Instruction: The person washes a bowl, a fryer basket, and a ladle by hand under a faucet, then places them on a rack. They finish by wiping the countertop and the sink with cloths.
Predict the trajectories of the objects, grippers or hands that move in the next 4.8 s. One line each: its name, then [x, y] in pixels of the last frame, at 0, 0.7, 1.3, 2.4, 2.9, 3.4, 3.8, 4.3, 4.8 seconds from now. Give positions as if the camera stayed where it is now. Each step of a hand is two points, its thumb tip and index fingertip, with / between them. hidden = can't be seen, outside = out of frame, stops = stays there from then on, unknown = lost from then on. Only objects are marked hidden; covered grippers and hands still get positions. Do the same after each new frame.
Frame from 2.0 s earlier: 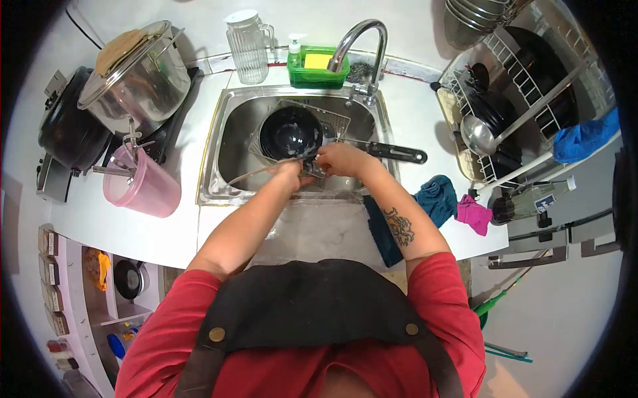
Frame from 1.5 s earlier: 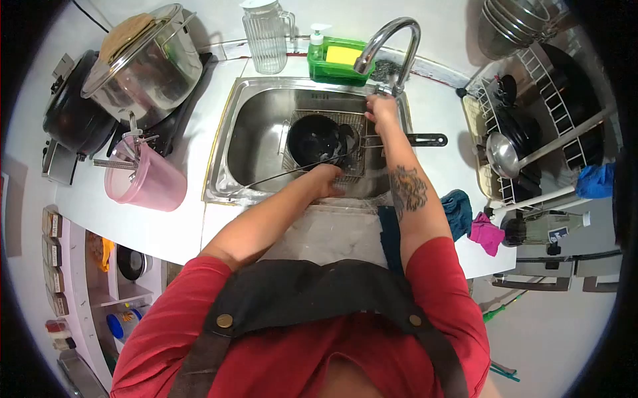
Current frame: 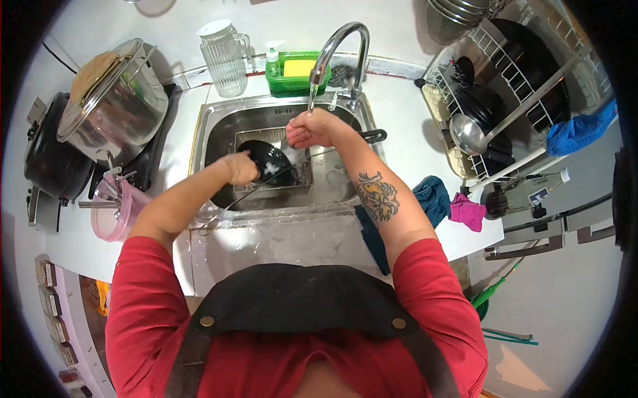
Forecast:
black bowl: [265, 162] [293, 137] [321, 131] [296, 135] [298, 129] [302, 143] [298, 142] [301, 145] [304, 136]
left hand: [245, 178]/[250, 176] [298, 107]/[299, 111] [317, 94]/[308, 85] [281, 96]/[291, 106] [293, 107]/[287, 112] [316, 152]/[310, 120] [333, 159]/[331, 132] [324, 152]/[320, 125] [282, 113]/[279, 108]
right hand: [290, 120]/[289, 127] [296, 84]/[292, 91] [353, 125]/[331, 118] [302, 110]/[314, 104] [320, 130]/[318, 130] [330, 134]/[315, 128] [334, 135]/[323, 128] [332, 140]/[325, 137] [328, 140]/[321, 136]

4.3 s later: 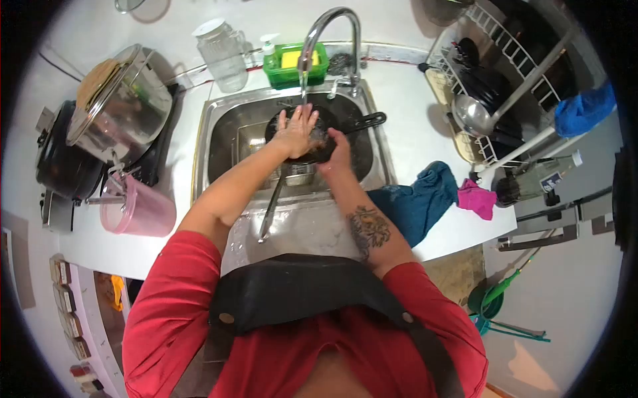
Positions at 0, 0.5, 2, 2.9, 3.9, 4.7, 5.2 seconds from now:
black bowl: [302, 134] [304, 126] [282, 134] [305, 131] [309, 133] [397, 99] [455, 57]
left hand: [324, 140]/[320, 113] [279, 103]/[277, 99] [329, 144]/[324, 114] [321, 172]/[311, 143] [313, 161]/[315, 155] [381, 80]/[371, 80] [428, 38]/[436, 37]
right hand: [331, 128]/[325, 125] [328, 128]/[322, 125] [325, 123]/[322, 113] [345, 118]/[341, 109] [297, 87]/[295, 92] [479, 62]/[476, 54] [494, 77]/[491, 73]

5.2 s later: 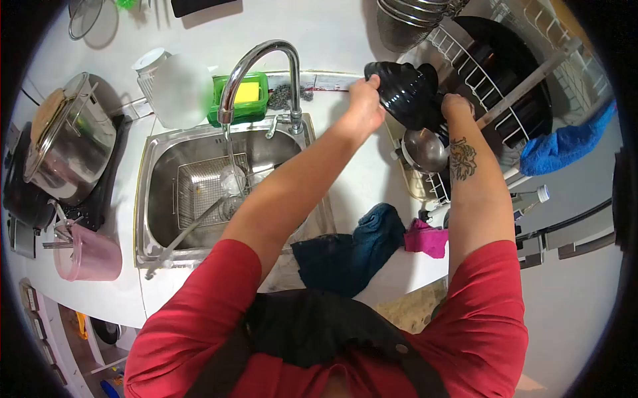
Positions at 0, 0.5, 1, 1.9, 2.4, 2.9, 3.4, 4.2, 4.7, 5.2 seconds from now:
black bowl: [404, 95] [421, 99] [425, 105] [434, 112] [429, 116] stops
long steel ladle: [199, 221] [199, 221] [199, 221] [199, 221] [199, 221] [192, 204] [199, 174] [206, 198] [228, 168] [252, 170]
left hand: [376, 69]/[386, 68] [396, 87]/[406, 86] [408, 98]/[412, 101] [442, 119]/[439, 117] [268, 173]/[253, 176] [188, 206]/[187, 199] [216, 157]/[213, 154] [238, 123]/[244, 126] [193, 155]/[205, 154] [217, 148]/[233, 153]
right hand: [452, 108]/[449, 103] [454, 93]/[457, 91] [461, 91]/[463, 87] [448, 100]/[456, 96] [401, 82]/[402, 77] [221, 161]/[221, 166] [205, 194]/[206, 190] [215, 179]/[212, 181] [264, 122]/[259, 127] [301, 118]/[290, 122]

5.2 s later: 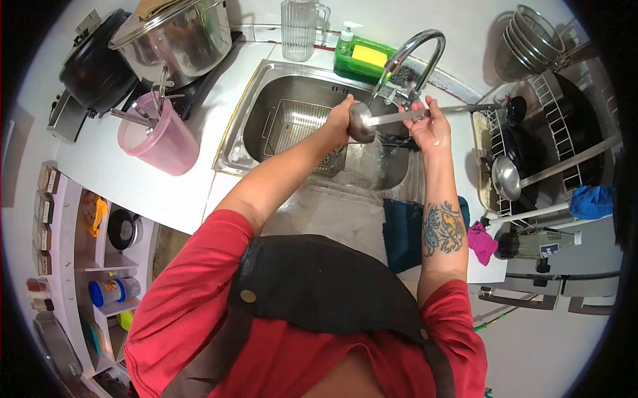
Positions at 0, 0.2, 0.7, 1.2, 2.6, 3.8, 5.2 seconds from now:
long steel ladle: [407, 116] [405, 127] [404, 120] [415, 110] [419, 85] [421, 102] [407, 105]
left hand: [348, 91]/[361, 102] [349, 87]/[360, 100] [376, 111]/[373, 104] [381, 108]/[380, 102] [376, 113]/[377, 114] [384, 120]/[391, 111] [361, 80]/[377, 83]
right hand: [435, 98]/[424, 97] [438, 102]/[429, 111] [448, 94]/[433, 104] [457, 81]/[444, 91] [439, 63]/[430, 74] [447, 71]/[444, 79] [443, 91]/[442, 95]

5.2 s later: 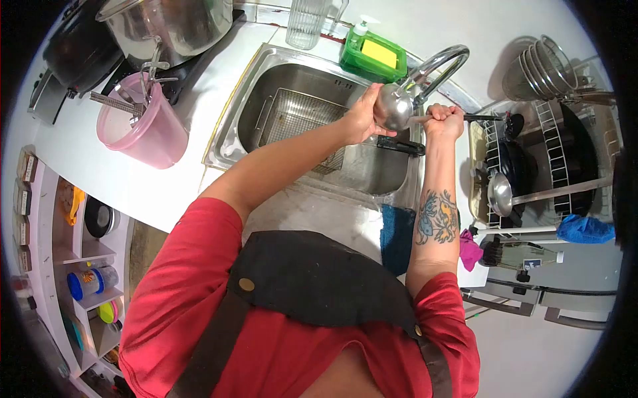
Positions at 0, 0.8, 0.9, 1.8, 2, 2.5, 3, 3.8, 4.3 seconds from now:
long steel ladle: [427, 118] [438, 119] [438, 119] [419, 156] [411, 164] [408, 165] [405, 171] [394, 136] [353, 110]
left hand: [377, 82]/[391, 87] [376, 128]/[370, 124] [376, 126]/[366, 120] [374, 113]/[379, 92] [383, 122]/[387, 95] [387, 105]/[397, 117] [389, 99]/[387, 111] [386, 120]/[381, 116] [323, 110]/[317, 117]
right hand: [455, 104]/[454, 108] [445, 100]/[436, 112] [446, 101]/[435, 113] [413, 180]/[423, 149] [430, 189]/[424, 169] [423, 193]/[415, 189] [421, 190]/[421, 183] [402, 139]/[407, 143] [396, 108]/[400, 102]

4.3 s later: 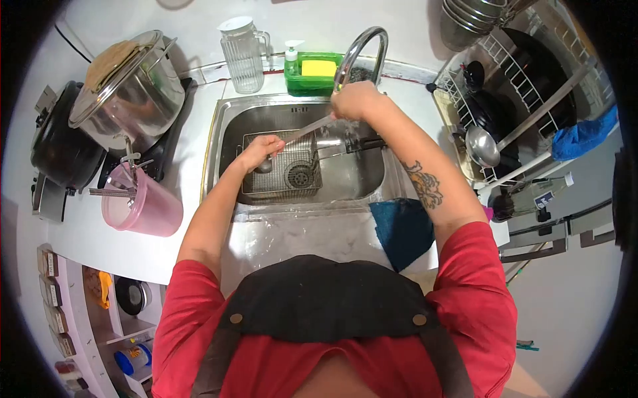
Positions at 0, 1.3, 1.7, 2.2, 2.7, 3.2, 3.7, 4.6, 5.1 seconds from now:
long steel ladle: [307, 130] [433, 136] [513, 106] [550, 108] [532, 120] [528, 123] [524, 127] [525, 120] [530, 121]
left hand: [284, 141]/[282, 149] [402, 137]/[403, 130] [447, 138]/[451, 109] [377, 174]/[379, 164] [342, 153]/[341, 152] [371, 149]/[366, 151] [504, 150]/[503, 131] [397, 131]/[397, 130] [330, 148]/[330, 149]
right hand: [340, 114]/[343, 106] [370, 136]/[366, 127] [490, 101]/[481, 105] [541, 102]/[533, 106] [518, 119]/[514, 121] [510, 140]/[513, 137] [503, 148]/[504, 145] [501, 137]/[509, 141] [509, 138]/[512, 143]

